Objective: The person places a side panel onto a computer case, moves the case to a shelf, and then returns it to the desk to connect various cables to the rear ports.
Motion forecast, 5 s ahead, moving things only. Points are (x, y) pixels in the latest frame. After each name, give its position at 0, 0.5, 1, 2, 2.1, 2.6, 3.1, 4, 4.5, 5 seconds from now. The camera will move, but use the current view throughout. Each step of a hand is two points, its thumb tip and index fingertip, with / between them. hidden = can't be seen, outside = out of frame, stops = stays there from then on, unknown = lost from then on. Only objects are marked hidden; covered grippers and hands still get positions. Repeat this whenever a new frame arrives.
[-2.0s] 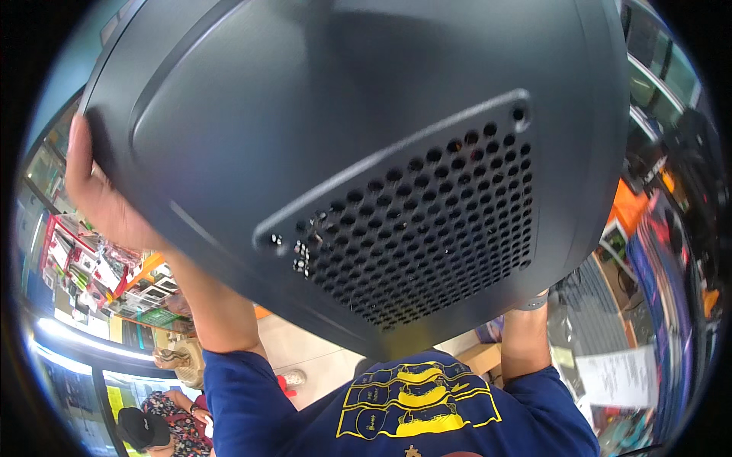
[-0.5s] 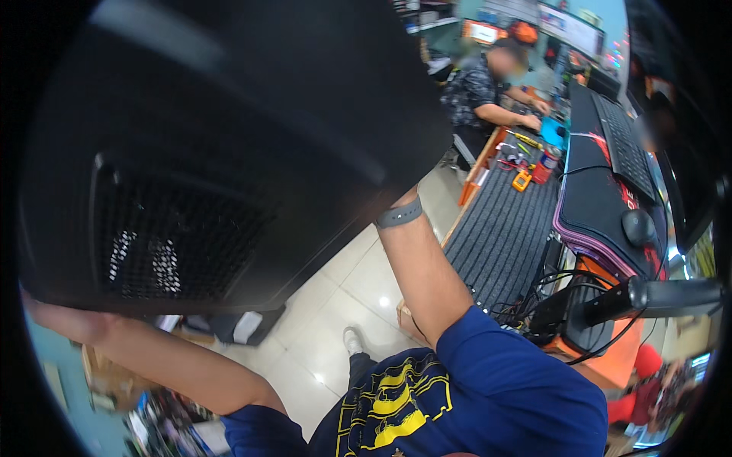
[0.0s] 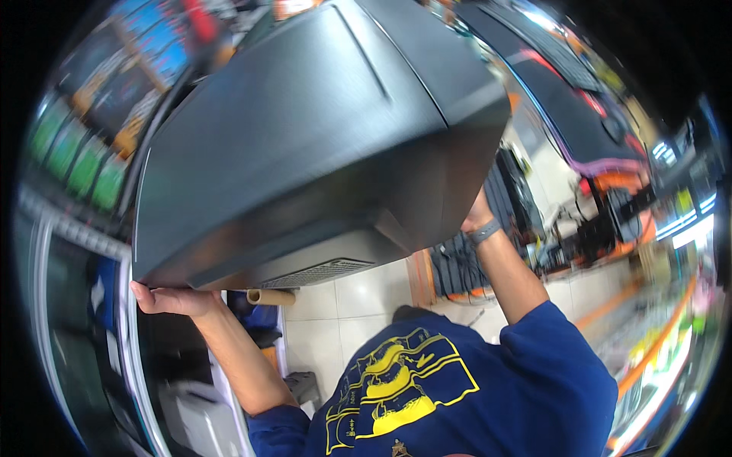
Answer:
black computer tower case: (320, 149) (441, 179) (452, 148) stops
thick black video cable: hidden hidden hidden (527, 247) (522, 248) (482, 180) (475, 208) (546, 242) (532, 222) (499, 266)
left hand: (133, 287)/(146, 234) (383, 96)/(402, 95) (440, 92)/(448, 89) (498, 206)/(515, 199) (519, 248)/(542, 235) (548, 163)/(550, 183) (549, 171)/(551, 189) (535, 250)/(533, 265) (523, 219)/(525, 238) (494, 281)/(491, 287)
right hand: (463, 152)/(418, 151) (472, 235)/(453, 223) (481, 226)/(476, 219) (503, 260)/(502, 256) (486, 259)/(488, 254) (469, 345)/(463, 352) (474, 353)/(469, 347) (520, 322)/(534, 314) (645, 239)/(642, 242) (627, 267)/(627, 258)

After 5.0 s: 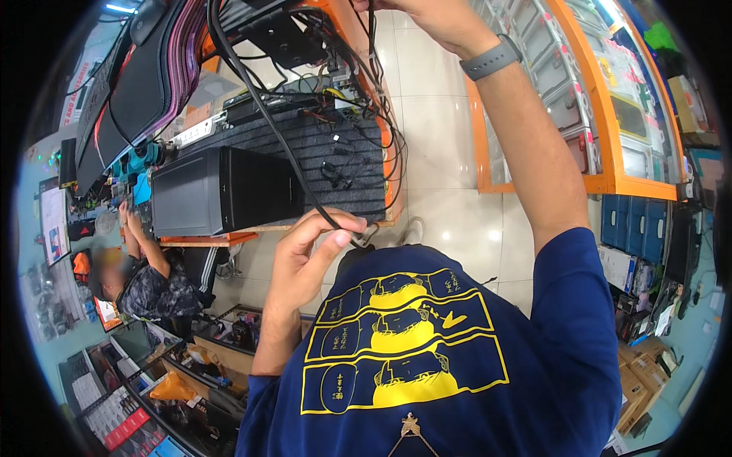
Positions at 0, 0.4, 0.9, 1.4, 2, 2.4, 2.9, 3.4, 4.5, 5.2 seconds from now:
black computer tower case: (223, 192) (223, 192) (223, 192) (223, 192) (223, 192) (223, 188) (289, 164) (279, 172) (243, 187) (243, 187)
thick black video cable: (326, 217) (281, 256) (234, 248) (370, 205) (386, 176) (324, 161) (351, 158) (335, 153) (192, 203) (328, 178)
left hand: (344, 230)/(355, 227) (307, 270)/(313, 267) (225, 259)/(223, 240) (369, 236)/(371, 211) (201, 197)/(198, 185) (163, 219)/(169, 216) (197, 234)/(191, 220) (191, 241)/(189, 216) (148, 184)/(156, 187) (191, 121)/(197, 129)
right hand: outside (400, 53)/(394, 29) (400, 189)/(373, 207) (407, 230)/(389, 217) (400, 240)/(394, 244) (298, 193)/(301, 187) (341, 177)/(352, 204) (339, 179)/(350, 212) (310, 262)/(310, 253) (347, 203)/(338, 192)

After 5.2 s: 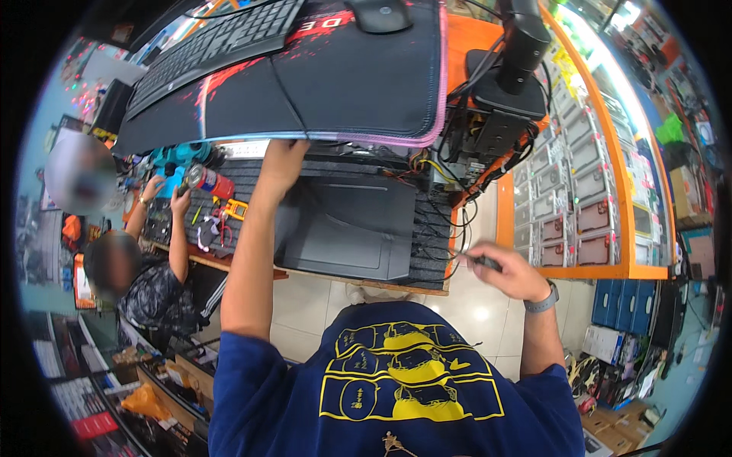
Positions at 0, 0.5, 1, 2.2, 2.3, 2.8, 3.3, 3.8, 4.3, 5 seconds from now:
thick black video cable: (463, 246) (284, 160) (289, 192) (299, 202) (280, 198) (257, 193) (274, 198) (297, 200) (302, 200) (305, 200)
left hand: (308, 138)/(307, 149) (296, 181)/(297, 148) (282, 199)/(286, 188) (292, 210)/(295, 199) (273, 195)/(279, 189) (256, 197)/(259, 182) (269, 197)/(275, 187) (287, 222)/(291, 211) (297, 216)/(298, 209) (303, 215)/(302, 210)
right hand: (475, 269)/(466, 259) (301, 164)/(301, 152) (297, 192)/(301, 173) (299, 188)/(305, 176) (302, 189)/(310, 177) (315, 191)/(324, 178) (298, 188)/(306, 176) stops

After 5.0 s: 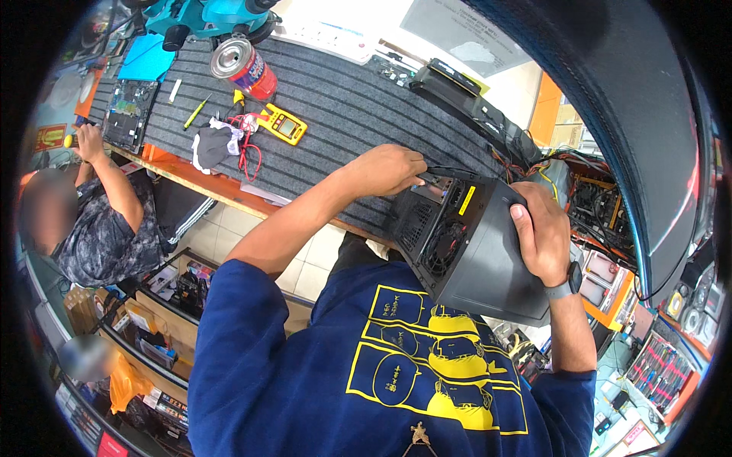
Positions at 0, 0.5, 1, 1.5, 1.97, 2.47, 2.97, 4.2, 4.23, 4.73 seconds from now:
thick black video cable: (435, 169) (593, 216) stops
thin black keyboard and mouse cables: hidden hidden hidden (512, 223) (506, 242) (516, 198) (520, 211) (571, 219) (572, 220) (614, 249)
left hand: (419, 184)/(415, 173) (404, 164)/(409, 140) (501, 259)/(505, 213) (551, 316)/(560, 300) (543, 330)/(553, 316) (545, 311)/(545, 299) (551, 311)/(541, 295) stops
right hand: (516, 206)/(517, 191) (518, 208)/(521, 190) (577, 291)/(574, 282) (509, 225)/(529, 219) (509, 243)/(503, 238) (514, 203)/(515, 193) (521, 211)/(518, 211) (570, 224)/(565, 217) (571, 224)/(566, 217) (611, 249)/(610, 235)

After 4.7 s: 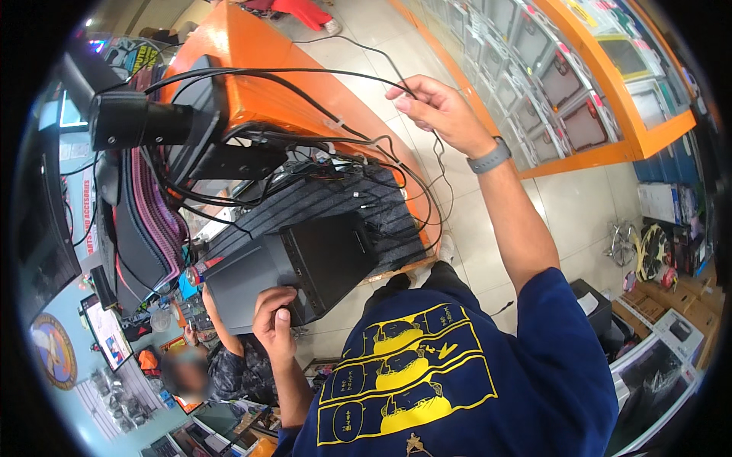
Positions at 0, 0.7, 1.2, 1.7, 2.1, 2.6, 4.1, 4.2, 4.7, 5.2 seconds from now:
thin black keyboard and mouse cables: (409, 94) (379, 57) (341, 119) (459, 186) (481, 278) (455, 311) (391, 351) (378, 375) outside (340, 451)
black computer mouse: (109, 178) (109, 178) (107, 181) (107, 211) (106, 224) stops
left hand: (285, 309)/(290, 297) (184, 253)/(176, 245) (120, 168)/(102, 168) (109, 200)/(100, 194) (401, 349)/(381, 285) (439, 281)/(434, 288) (368, 415)/(376, 408) (343, 440)/(362, 426) outside outside
right hand: (400, 105)/(390, 95) outside/(325, 10) (359, 138)/(343, 122) (461, 187)/(453, 190) (500, 269)/(457, 261) unknown

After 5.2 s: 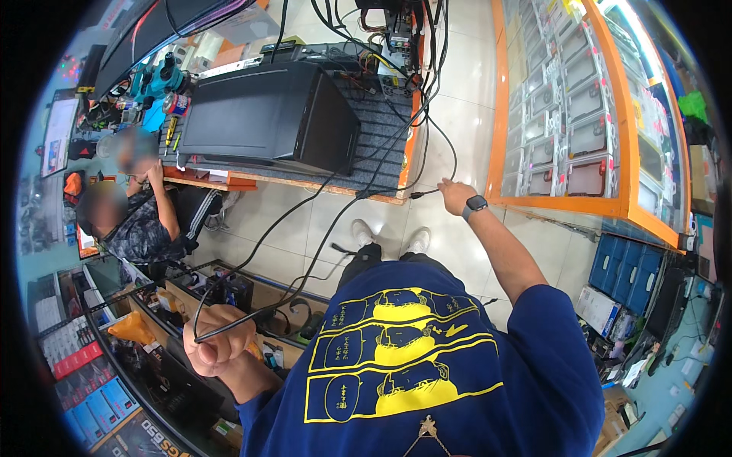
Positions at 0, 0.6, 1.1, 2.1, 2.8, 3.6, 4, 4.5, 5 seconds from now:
black computer tower case: (269, 118) (269, 118) (269, 118) (269, 118) (269, 118) (269, 118) (317, 126) (284, 138) (266, 147)
thin black keyboard and mouse cables: (229, 323) (237, 324) (303, 291) (190, 86) (205, 67) (219, 90) (267, 164) (291, 221) (303, 123)
left hand: (198, 355)/(217, 361) (206, 351)/(231, 360) (284, 300)/(281, 317) (162, 121)/(168, 125) (173, 101)/(180, 105) (168, 111)/(172, 120) (181, 188)/(184, 197) (227, 168)/(226, 183) (214, 122)/(211, 127)
right hand: (450, 195)/(441, 185) (431, 212)/(426, 206) (350, 307)/(315, 273) (278, 37)/(273, 31) (290, 48)/(292, 36) (294, 100)/(290, 83) (375, 98)/(389, 84) (318, 141)/(330, 117) (266, 235)/(260, 212)

